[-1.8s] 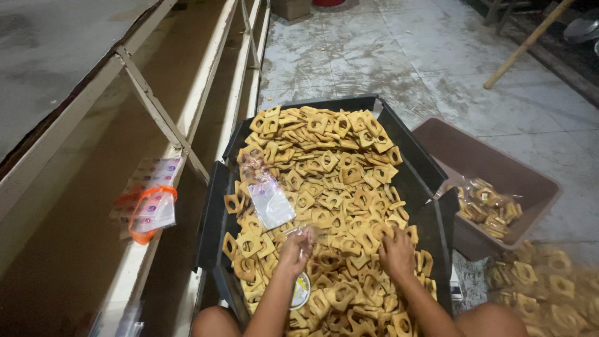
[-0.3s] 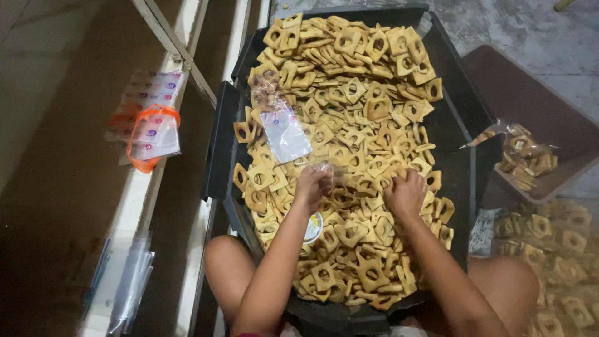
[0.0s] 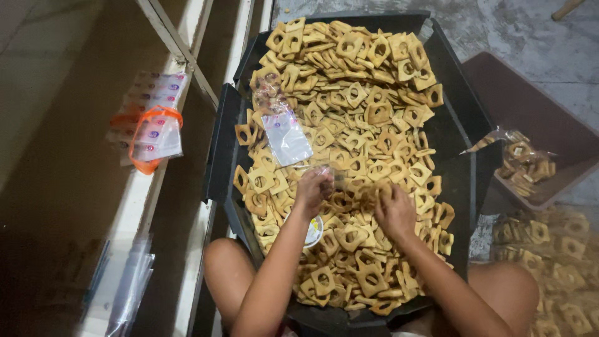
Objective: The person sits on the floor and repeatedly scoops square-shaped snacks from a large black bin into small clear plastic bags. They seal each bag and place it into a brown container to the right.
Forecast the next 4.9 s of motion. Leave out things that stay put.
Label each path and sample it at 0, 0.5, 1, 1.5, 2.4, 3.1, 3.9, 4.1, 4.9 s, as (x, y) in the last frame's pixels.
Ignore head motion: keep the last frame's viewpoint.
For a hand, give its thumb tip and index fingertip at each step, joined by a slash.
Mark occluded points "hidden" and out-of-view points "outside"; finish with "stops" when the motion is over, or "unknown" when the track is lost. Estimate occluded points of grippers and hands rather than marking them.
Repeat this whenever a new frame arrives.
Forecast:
clear plastic snack bag: (327, 177) (330, 178) (341, 176) (342, 180) (358, 197) (352, 198) (364, 192) (366, 194) (353, 190)
stack of square snacks: (383, 191) (366, 204) (367, 202) (364, 195) (362, 200) (350, 193) (366, 188) (368, 190) (354, 186)
left hand: (325, 174)/(327, 173) (327, 172)/(334, 170) (336, 174)/(344, 168) (345, 177)/(352, 175) (365, 200)/(362, 196) (341, 176)/(356, 169) (352, 191)/(367, 167) (358, 194)/(367, 167) (340, 185)/(354, 168)
right hand: (376, 201)/(381, 200) (368, 226)/(359, 204) (372, 226)/(364, 204) (369, 215)/(374, 189) (369, 220)/(369, 201) (367, 217)/(369, 197) (369, 209)/(378, 197) (372, 202)/(380, 196) (367, 205)/(374, 193)

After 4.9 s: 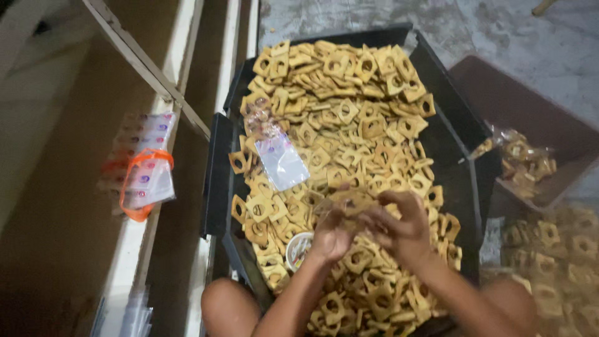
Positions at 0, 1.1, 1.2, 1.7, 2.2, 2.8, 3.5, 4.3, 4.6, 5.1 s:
clear plastic snack bag: (348, 207) (321, 207) (304, 202) (302, 194) (314, 198) (325, 202) (337, 205) (343, 213) stops
stack of square snacks: (349, 203) (313, 202) (297, 199) (296, 193) (310, 194) (320, 198) (330, 197) hidden hidden hidden
stack of square snacks: hidden hidden hidden hidden (346, 206) (361, 209) (349, 212) (348, 224) (344, 224) (338, 227)
left hand: (335, 203)/(348, 185) (311, 197)/(304, 181) (282, 191)/(279, 176) (276, 186)/(284, 175) (291, 188)/(308, 176) (298, 191)/(307, 178) (318, 197)/(329, 184) (329, 201)/(338, 191) stops
right hand: (364, 222)/(369, 208) (419, 250)/(406, 229) (478, 249)/(466, 229) (379, 237)/(375, 232) (343, 213)/(344, 211) (379, 227)/(380, 207) (354, 227)/(355, 217) (353, 237)/(360, 225) (355, 237)/(361, 229) (348, 235)/(350, 229)

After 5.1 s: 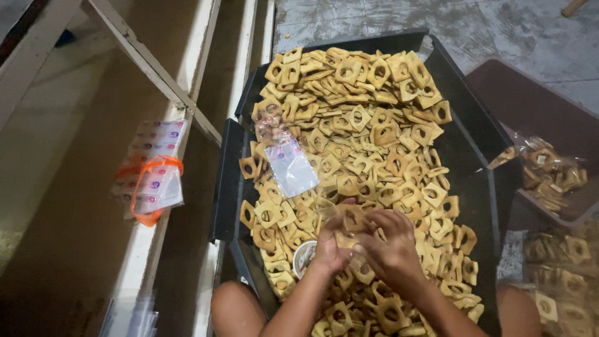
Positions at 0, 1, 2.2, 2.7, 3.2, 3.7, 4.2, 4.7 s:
clear plastic snack bag: (350, 224) (351, 223) (358, 222) (359, 221) (358, 225) (363, 235) (343, 218) (323, 207)
left hand: (339, 215)/(351, 202) (332, 213)/(356, 211) (335, 211)/(360, 215) (334, 210)/(352, 204) (337, 211)/(354, 200) (363, 225)/(377, 216) (315, 198)/(328, 189) (297, 194)/(309, 191)
right hand: (359, 247)/(361, 240) (367, 237)/(363, 228) (379, 244)/(384, 236) (385, 244)/(392, 244) (377, 242)/(385, 240) (379, 246)/(392, 239) (365, 224)/(369, 215) (325, 259)/(324, 255)

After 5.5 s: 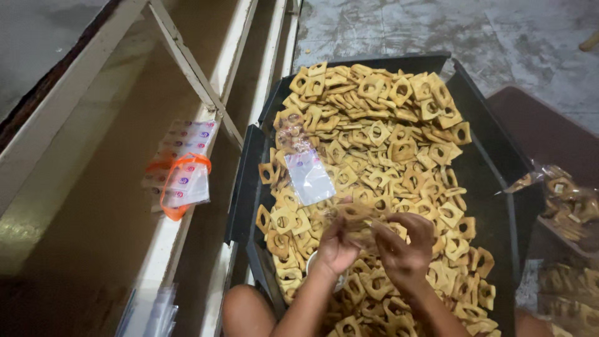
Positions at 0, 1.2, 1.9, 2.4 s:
clear plastic snack bag: (360, 224) (453, 266) (589, 225) (568, 216)
right hand: (372, 232)/(374, 225) (479, 254)/(478, 250) outside (555, 234)/(550, 233)

